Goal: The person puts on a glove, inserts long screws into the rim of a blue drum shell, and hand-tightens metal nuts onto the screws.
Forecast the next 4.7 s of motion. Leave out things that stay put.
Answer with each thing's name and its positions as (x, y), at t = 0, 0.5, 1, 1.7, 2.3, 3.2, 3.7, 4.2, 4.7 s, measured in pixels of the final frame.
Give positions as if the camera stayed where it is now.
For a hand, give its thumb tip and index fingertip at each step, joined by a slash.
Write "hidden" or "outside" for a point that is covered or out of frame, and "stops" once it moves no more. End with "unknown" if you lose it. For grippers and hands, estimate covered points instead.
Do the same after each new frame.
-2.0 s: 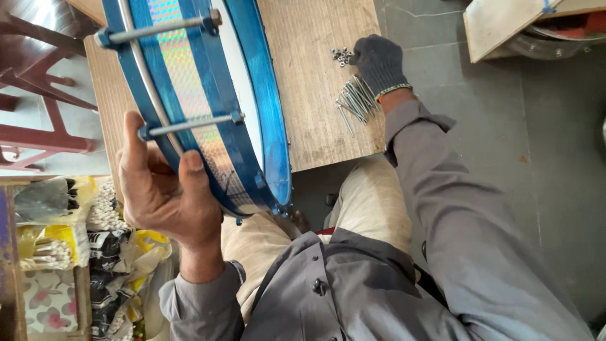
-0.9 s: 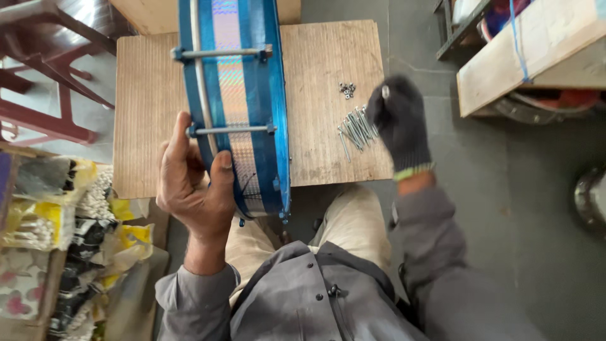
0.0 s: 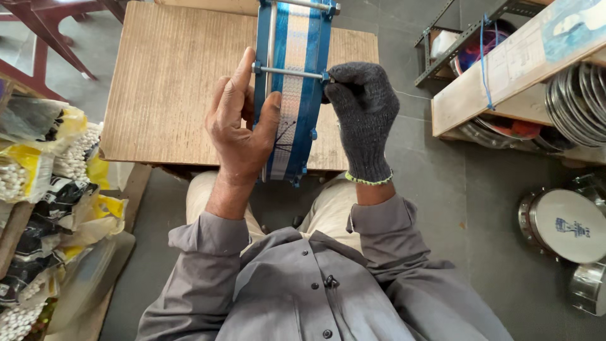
blue drum shell: (294, 83) (296, 83) (291, 84) (290, 83) (290, 49) (282, 55) (282, 56) (278, 82) (286, 78)
small metal nut: (331, 78) (335, 77) (329, 77) (329, 76) (326, 63) (317, 68) (319, 64) hidden hidden
left hand: (275, 95)/(246, 52) (279, 95)/(247, 52) (275, 94)/(243, 51) (274, 92)/(242, 48) (319, 101)/(238, 38) (315, 91)/(236, 36) (317, 88)/(235, 33) (261, 97)/(244, 74) (264, 101)/(249, 91)
right hand: (329, 85)/(338, 76) (330, 83)/(340, 73) (321, 88)/(333, 76) (331, 84)/(343, 61) (318, 78)/(330, 66) (313, 83)/(327, 61) (312, 66)/(322, 60) (393, 91)/(394, 85) (343, 149)/(353, 148)

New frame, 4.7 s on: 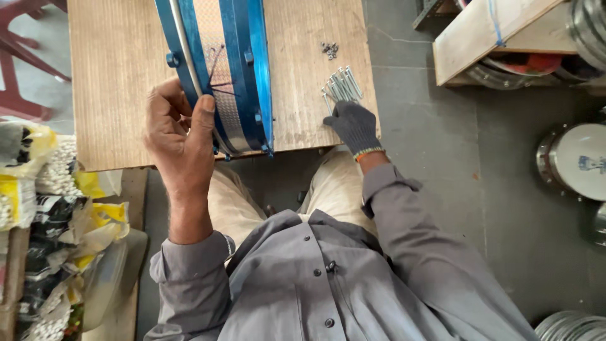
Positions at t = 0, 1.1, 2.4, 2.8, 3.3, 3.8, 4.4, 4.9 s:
blue drum shell: (223, 66) (228, 62) (254, 70) (252, 72) (251, 65) (247, 62) (252, 60) (250, 57)
long silver screw: hidden (249, 159) (187, 63) (235, 64) (239, 61) (240, 59) stops
left hand: (210, 96)/(192, 86) (217, 165)/(212, 156) (130, 75)/(126, 60) (179, 70)/(172, 54) (182, 67)/(179, 57) (193, 87)/(186, 59) (230, 87)/(221, 104) (232, 84)/(220, 103)
right hand: (327, 119)/(338, 116) (264, 171)/(270, 162) (268, 144)/(273, 117) (266, 143)/(270, 117) (265, 142)/(271, 117) (264, 143)/(271, 124) stops

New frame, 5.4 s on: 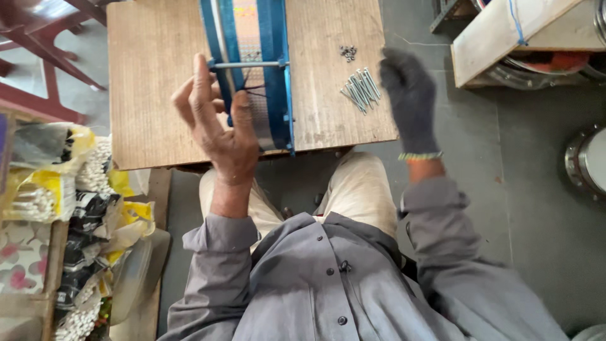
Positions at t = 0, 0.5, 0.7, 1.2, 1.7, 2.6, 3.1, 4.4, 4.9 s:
blue drum shell: (251, 66) (238, 63) (231, 64) (238, 67) outside outside outside (283, 2) (279, 15)
small metal nut: hidden (277, 20) (276, 34) (285, 40) outside outside outside outside outside
long silver screw: (248, 64) (246, 87) (245, 93) (252, 101) (273, 44) (273, 44) (273, 44) (273, 56) (272, 57)
small metal nut: hidden hidden (341, 47) (344, 28) (341, 54) (332, 133) (326, 116) (309, 53) (309, 53)
left hand: (241, 92)/(199, 66) (245, 102)/(196, 77) (246, 106)/(197, 85) (251, 114)/(203, 93) (314, 127)/(304, 116) (317, 151)/(316, 152) (295, 135)/(297, 130) (250, 80)/(218, 55) (252, 80)/(224, 56)
right hand: (376, 74)/(378, 61) (358, 42)/(361, 39) (340, 36)/(349, 33) (343, 16)/(345, 21) (365, 124)/(373, 114) (325, 152)/(322, 138) (322, 127)/(327, 117) (296, 49)/(306, 54) (305, 53)/(306, 49)

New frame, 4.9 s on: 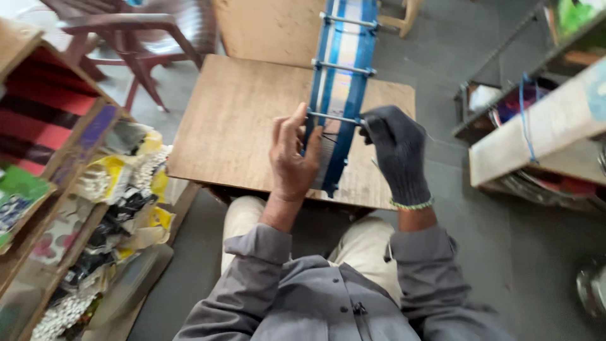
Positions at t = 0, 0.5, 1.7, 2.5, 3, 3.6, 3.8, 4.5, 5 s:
blue drum shell: (341, 90) (334, 94) (333, 95) (329, 96) (326, 124) stops
small metal nut: (364, 122) (361, 123) (354, 123) (351, 121) (359, 121) stops
long silver screw: hidden hidden hidden hidden hidden hidden (394, 170) (395, 209) (327, 223)
left hand: (318, 130)/(304, 108) (316, 131)/(302, 106) (353, 147)/(287, 101) (339, 139)/(282, 96) (231, 201)/(230, 192) (250, 213)/(249, 206) (254, 214)/(253, 207) (278, 217)/(276, 208) (319, 223)/(318, 213)
right hand: (367, 121)/(368, 119) (358, 126)/(367, 121) (361, 133)/(360, 118) (357, 131)/(369, 110) (412, 163)/(416, 162) (400, 160)/(403, 160) (398, 161)/(399, 160) (397, 194)/(397, 188) (334, 232)/(333, 222)

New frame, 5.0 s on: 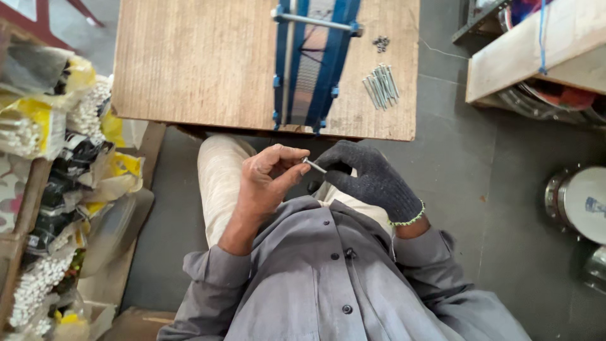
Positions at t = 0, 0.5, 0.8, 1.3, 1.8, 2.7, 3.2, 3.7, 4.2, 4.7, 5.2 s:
blue drum shell: (312, 57) (312, 57) (315, 32) (308, 41) (316, 45) (317, 61) (308, 64) (306, 56) (311, 56) (294, 29) outside
long silver screw: (316, 22) (316, 22) (317, 12) outside outside hidden hidden outside outside outside outside
small metal nut: (360, 30) (360, 30) (359, 21) outside outside hidden hidden outside outside outside outside
long silver screw: (315, 166) (257, 119) (237, 88) (231, 45) (233, 48) (261, 55) (300, 65) (304, 64) (310, 34) (268, 48) (276, 62)
left hand: (305, 166)/(303, 154) (223, 113)/(228, 103) (198, 95)/(200, 82) (183, 50)/(184, 34) (185, 49)/(184, 32) (216, 61)/(216, 52) (255, 64)/(251, 61) (254, 66)/(248, 66) (277, 67)/(257, 21) (259, 61)/(225, 35) (270, 67)/(233, 49)
right hand: (324, 177)/(322, 165) (329, 141)/(339, 99) (303, 115)/(307, 102) (314, 109)/(317, 88) (316, 116)/(320, 99) (314, 119)/(320, 103) (307, 122)/(312, 103) (306, 124)/(311, 100) (304, 105)/(308, 84) (331, 109)/(330, 90) (403, 71)/(400, 53)

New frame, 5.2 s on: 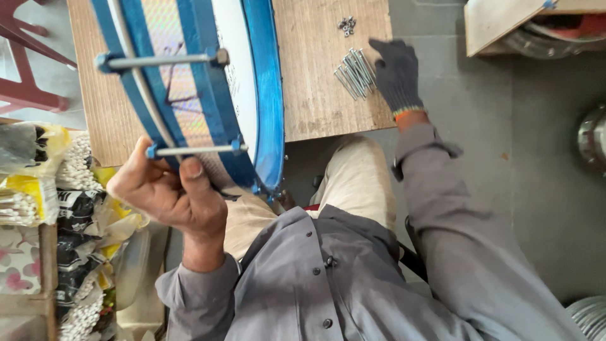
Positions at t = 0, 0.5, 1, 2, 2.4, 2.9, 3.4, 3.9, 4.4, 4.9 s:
blue drum shell: (194, 90) (180, 63) (185, 64) (206, 84) (202, 121) (197, 137) (197, 141) (198, 137) (206, 131) (208, 109)
long silver screw: (161, 61) (133, 99) (143, 104) (184, 73) (171, 54) (171, 59) (168, 61) (165, 64) (175, 60) (184, 56)
small metal nut: (223, 58) (192, 103) (203, 108) (238, 73) (235, 47) (233, 51) (229, 53) (230, 55) (239, 54) (243, 51)
long silver screw: (197, 150) (184, 168) (194, 170) (211, 153) (204, 149) (203, 154) (199, 153) (204, 155) (211, 152) (218, 145)
small metal nut: hidden hidden (362, 29) (371, 26) (272, 145) (246, 164) (233, 172) (234, 179) (248, 165) (263, 142)
left hand: (186, 167)/(145, 150) (177, 167)/(140, 163) (183, 164)/(143, 164) (201, 164)/(157, 144) (199, 169)/(147, 148) (197, 174)/(145, 155) (194, 173)/(143, 156) (194, 174)/(146, 158) (199, 174)/(151, 158) (209, 167)/(174, 154)
right hand: (381, 62)/(373, 43) (365, 21)/(354, 13) (361, 26)/(368, 25) (364, 23)/(364, 19) (268, 150)/(279, 138) (244, 165)/(251, 159) (228, 178)/(239, 168) (228, 182)/(246, 169) (276, 159)/(251, 157) (258, 173)/(255, 161)

